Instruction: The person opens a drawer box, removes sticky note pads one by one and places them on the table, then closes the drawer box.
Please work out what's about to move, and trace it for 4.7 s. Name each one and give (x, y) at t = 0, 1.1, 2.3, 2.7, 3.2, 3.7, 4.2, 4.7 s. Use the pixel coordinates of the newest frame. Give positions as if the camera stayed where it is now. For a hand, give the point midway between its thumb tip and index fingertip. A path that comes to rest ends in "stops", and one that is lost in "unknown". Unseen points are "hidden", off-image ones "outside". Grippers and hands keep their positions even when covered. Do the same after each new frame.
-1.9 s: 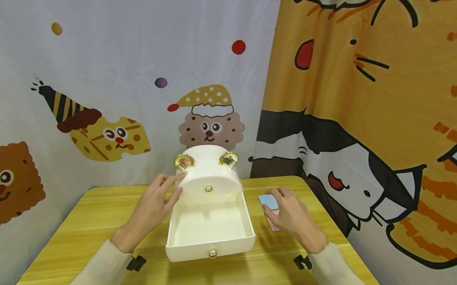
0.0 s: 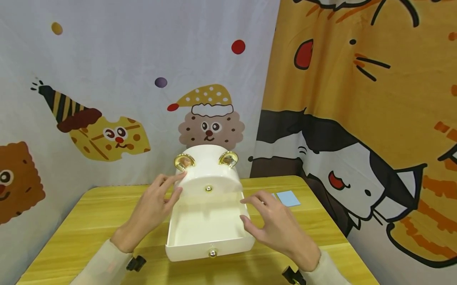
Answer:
right hand: (244, 212) (227, 224) (216, 247) (217, 252) (215, 258) (213, 261) stops

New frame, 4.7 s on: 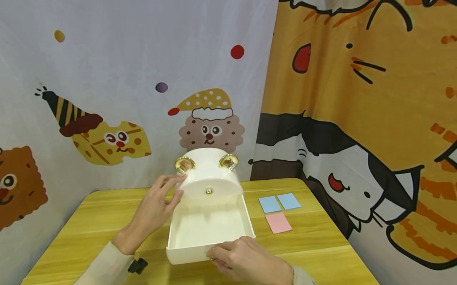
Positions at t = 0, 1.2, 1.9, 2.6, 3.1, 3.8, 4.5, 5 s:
white rectangular drawer with gold knob: (210, 232) (211, 227) (210, 221) (209, 217) (209, 215) (208, 212) (208, 210) (208, 208)
right hand: (214, 264) (214, 249) (212, 238) (210, 230) (209, 227) (209, 222) (208, 217) (207, 214)

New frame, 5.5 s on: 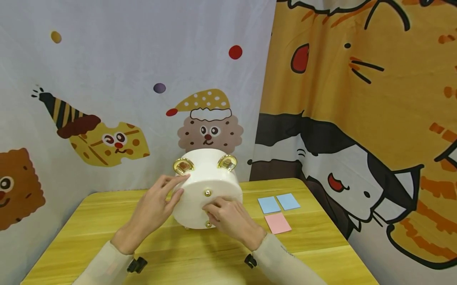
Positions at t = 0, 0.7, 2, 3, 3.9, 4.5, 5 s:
right hand: (206, 213) (207, 215) (210, 229) (210, 229) (210, 231) (212, 236) (214, 240)

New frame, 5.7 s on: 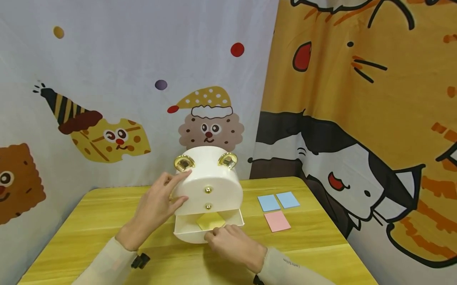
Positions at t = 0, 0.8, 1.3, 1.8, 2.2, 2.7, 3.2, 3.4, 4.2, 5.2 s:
white rounded drawer with gold knob: (207, 227) (208, 230) (209, 233) (210, 235) (210, 237) (210, 240) stops
right hand: (215, 243) (216, 253) (218, 263) (218, 267) (219, 265) (219, 268) (219, 275) (218, 277) (210, 261) (210, 243)

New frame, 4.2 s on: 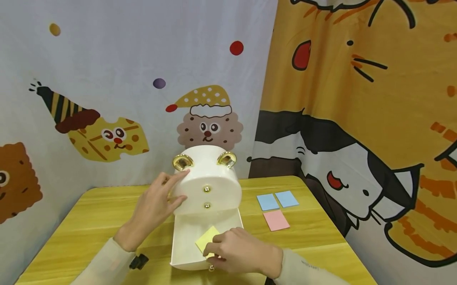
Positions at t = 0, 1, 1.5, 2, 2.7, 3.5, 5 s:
yellow sticky note pad: (208, 241) (208, 241) (208, 241) (208, 241) (206, 245) (207, 247) (199, 240)
right hand: (209, 261) (208, 242) (206, 249) (208, 252) (210, 254) (211, 252) (207, 243)

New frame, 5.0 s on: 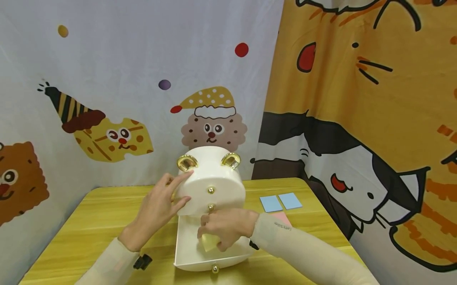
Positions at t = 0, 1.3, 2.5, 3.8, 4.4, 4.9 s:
yellow sticky note pad: (211, 241) (219, 230) (230, 221) (244, 218) (251, 216) (256, 216)
right hand: (211, 244) (216, 234) (227, 227) (241, 223) (248, 221) (254, 220)

